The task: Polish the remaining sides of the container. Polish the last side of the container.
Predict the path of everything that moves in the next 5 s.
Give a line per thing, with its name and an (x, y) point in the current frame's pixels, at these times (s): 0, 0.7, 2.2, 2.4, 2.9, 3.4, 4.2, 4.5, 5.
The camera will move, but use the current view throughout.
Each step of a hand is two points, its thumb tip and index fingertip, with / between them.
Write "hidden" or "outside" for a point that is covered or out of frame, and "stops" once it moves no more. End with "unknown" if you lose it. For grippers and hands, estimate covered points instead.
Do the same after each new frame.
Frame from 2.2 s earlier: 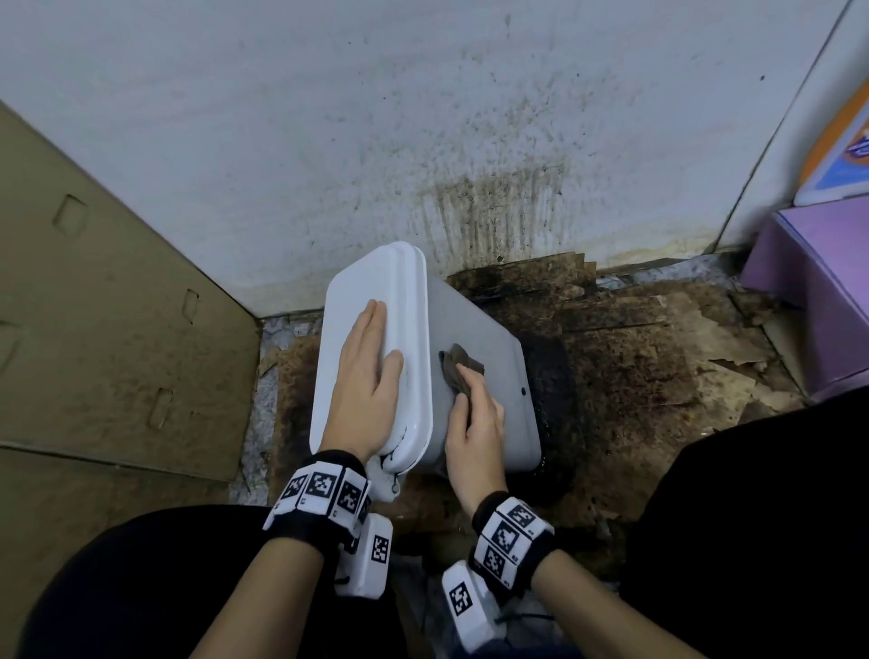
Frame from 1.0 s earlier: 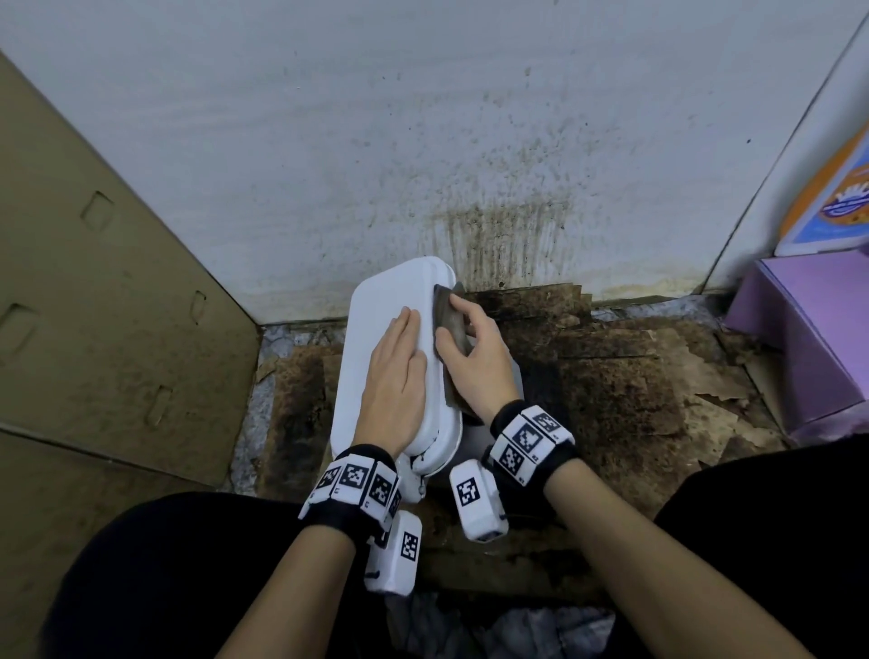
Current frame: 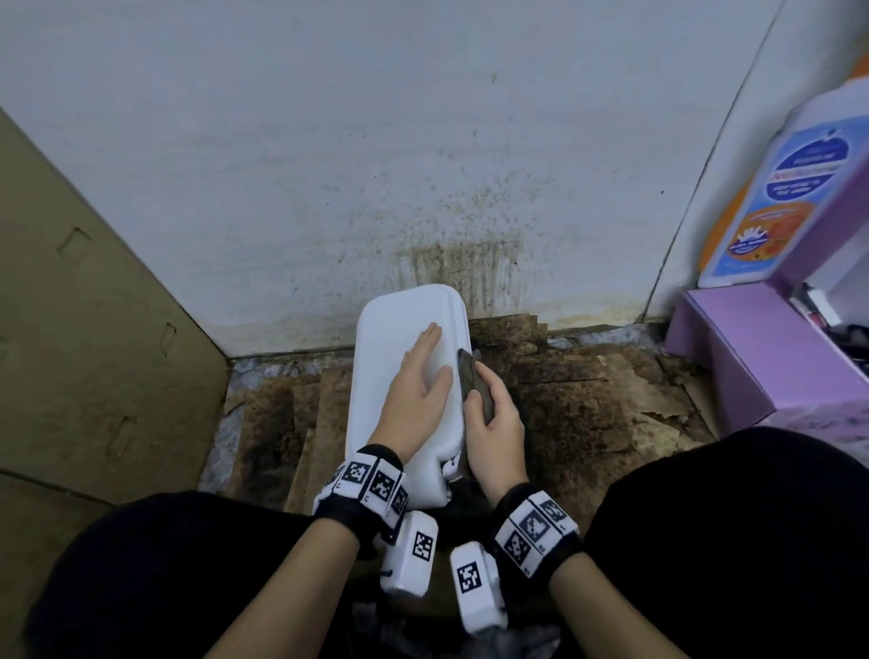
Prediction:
grey pedal bin with white lid: (411, 387) (447, 397) (458, 405) stops
dark folded sandpaper sheet: (474, 380) (508, 372) (536, 341) (538, 324) (556, 332) (573, 376) (554, 335) (567, 343) (575, 363)
left hand: (444, 365)/(441, 326) (420, 381)/(391, 399) (427, 423)/(384, 433) (427, 428)/(391, 457) (413, 422)/(384, 451) (392, 391)/(372, 390) (385, 405)/(332, 427) (384, 399)/(342, 404) (374, 368)/(334, 365)
right hand: (471, 391)/(473, 362) (461, 381)/(506, 347) (504, 336)/(553, 319) (501, 319)/(539, 304) (517, 331)/(557, 313) (527, 366)/(592, 358) (534, 324)/(541, 321) (548, 333)/(561, 325) (579, 365)/(583, 355)

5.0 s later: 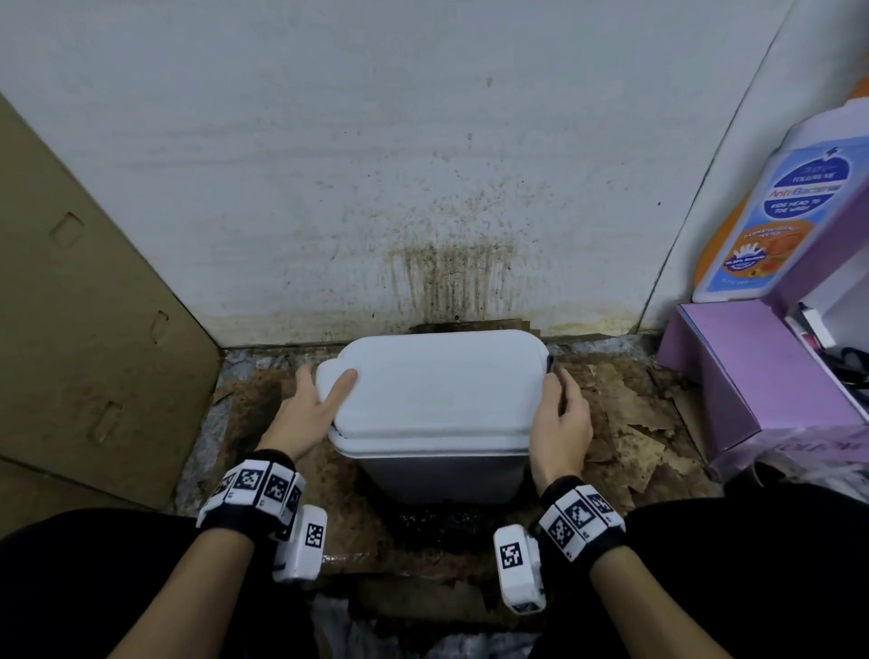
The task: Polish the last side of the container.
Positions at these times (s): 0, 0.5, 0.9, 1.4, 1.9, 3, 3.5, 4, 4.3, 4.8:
grey pedal bin with white lid: (439, 410) (441, 412) (393, 406) (370, 403) (345, 402) (350, 403) (346, 401) stops
dark folded sandpaper sheet: (553, 374) (546, 374) (495, 360) (455, 352) (422, 353) (375, 346) (421, 383) (375, 362) (373, 355) (445, 405)
left hand: (351, 368)/(314, 362) (363, 363)/(344, 340) (417, 353)/(415, 322) (377, 342)/(375, 320) (372, 339)/(360, 295) (353, 342)/(351, 305) (338, 340)/(337, 303) (333, 345)/(337, 310) (340, 345)/(344, 310) (328, 344)/(333, 311)
right hand: (556, 376)/(562, 365) (559, 377)/(558, 362) (503, 368)/(505, 344) (467, 359)/(463, 337) (442, 355)/(431, 338) (379, 367)/(385, 332) (429, 397)/(437, 368) (380, 368)/(390, 338) (383, 370)/(386, 336) (452, 421)/(459, 394)

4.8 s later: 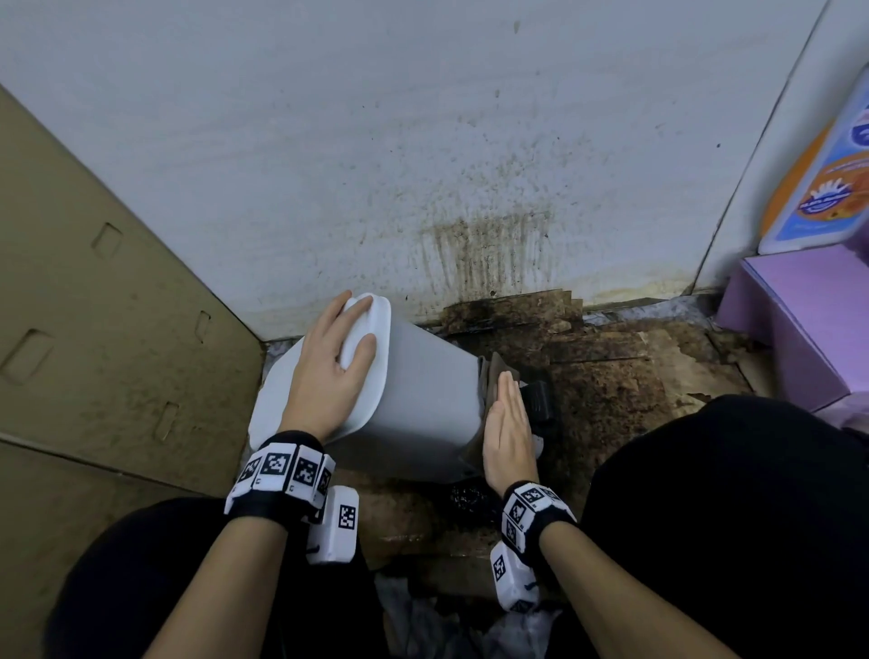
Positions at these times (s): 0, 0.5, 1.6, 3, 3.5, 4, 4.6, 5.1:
dark folded sandpaper sheet: (492, 387) (476, 382) (486, 377) (468, 375) (412, 341) (483, 378) (406, 341) (492, 378)
right hand: (500, 404)/(505, 375) (479, 396)/(491, 367) (492, 387)/(495, 358) (477, 369)/(472, 344) (421, 354)/(420, 317) (489, 392)/(492, 363) (402, 360)/(404, 319) (493, 385)/(499, 361)

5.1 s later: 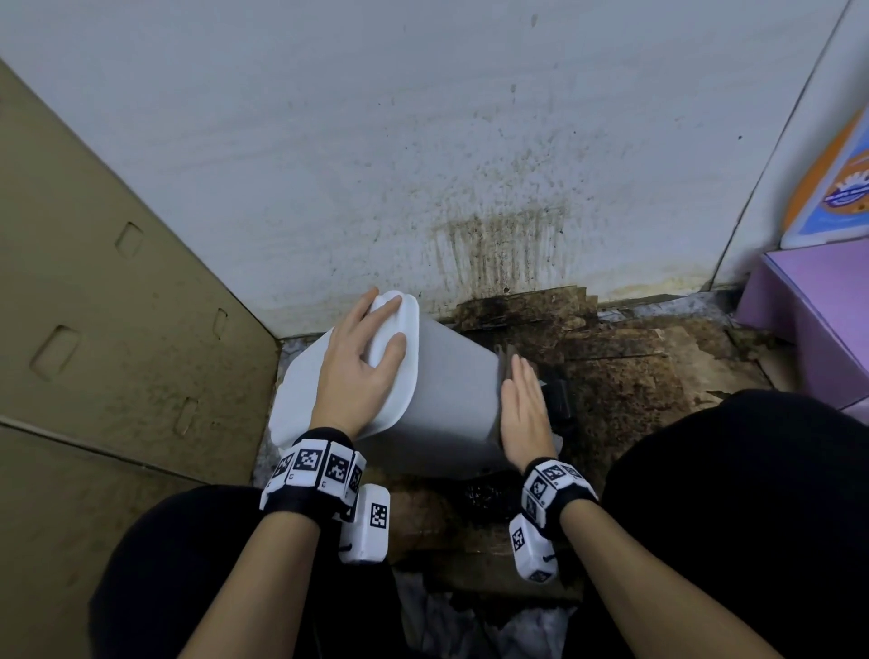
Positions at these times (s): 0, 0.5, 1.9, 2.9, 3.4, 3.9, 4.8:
grey pedal bin with white lid: (410, 390) (416, 389) (403, 388) (494, 393) stops
dark folded sandpaper sheet: (508, 374) (502, 368) (471, 339) (608, 332) (620, 343) (613, 375) (607, 329)
left hand: (397, 334)/(400, 298) (408, 331)/(410, 296) (437, 313)/(444, 282) (401, 353)/(366, 371) (416, 359)/(376, 370) (417, 337)/(378, 340) (444, 381)/(444, 396)
right hand: (509, 381)/(515, 357) (502, 373)/(510, 347) (482, 320)/(480, 288) (573, 328)/(610, 308) (565, 347)/(621, 315) (565, 361)/(637, 347) (566, 331)/(592, 309)

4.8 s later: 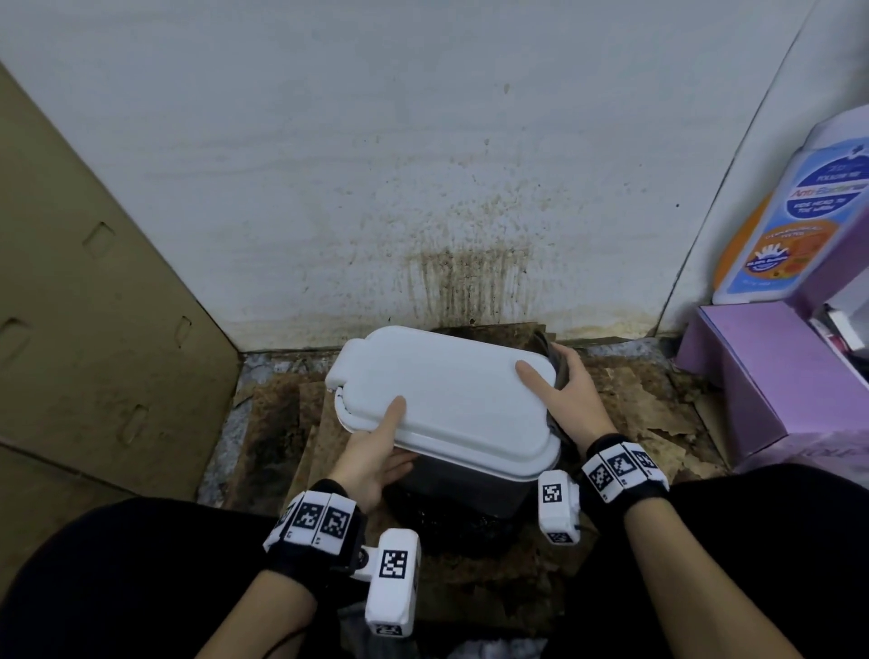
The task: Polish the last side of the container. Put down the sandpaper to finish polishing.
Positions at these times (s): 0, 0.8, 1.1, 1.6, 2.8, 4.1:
dark folded sandpaper sheet: (555, 361) (553, 414) (549, 381) (537, 387) (515, 381) (478, 433)
left hand: (404, 400)/(402, 416) (398, 364)/(400, 394) (435, 387)/(427, 416) (449, 408)/(420, 420) (420, 392)/(414, 389) (427, 403)/(423, 396)
right hand: (518, 360)/(544, 343) (516, 392)/(568, 389) (526, 366)/(543, 363) (507, 380)/(523, 365) (523, 401)/(522, 374) (524, 434)/(524, 421)

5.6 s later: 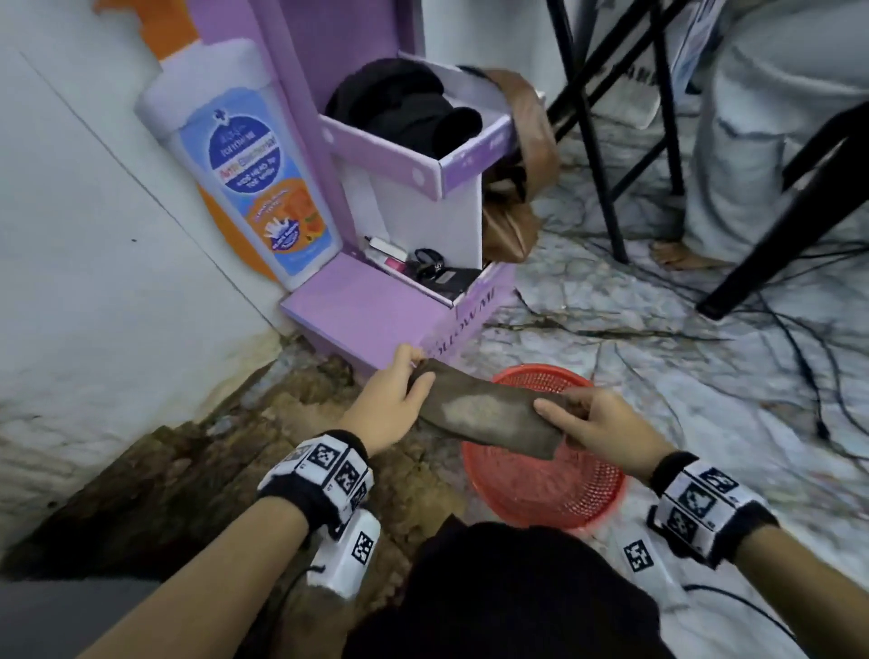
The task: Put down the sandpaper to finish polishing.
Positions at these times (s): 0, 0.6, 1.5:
dark folded sandpaper sheet: (486, 412) (500, 497) (498, 498)
left hand: (433, 372)/(426, 370) (468, 452)/(463, 447) (456, 456)/(447, 444)
right hand: (538, 406)/(549, 432) (537, 512)/(551, 541) (547, 508)/(559, 511)

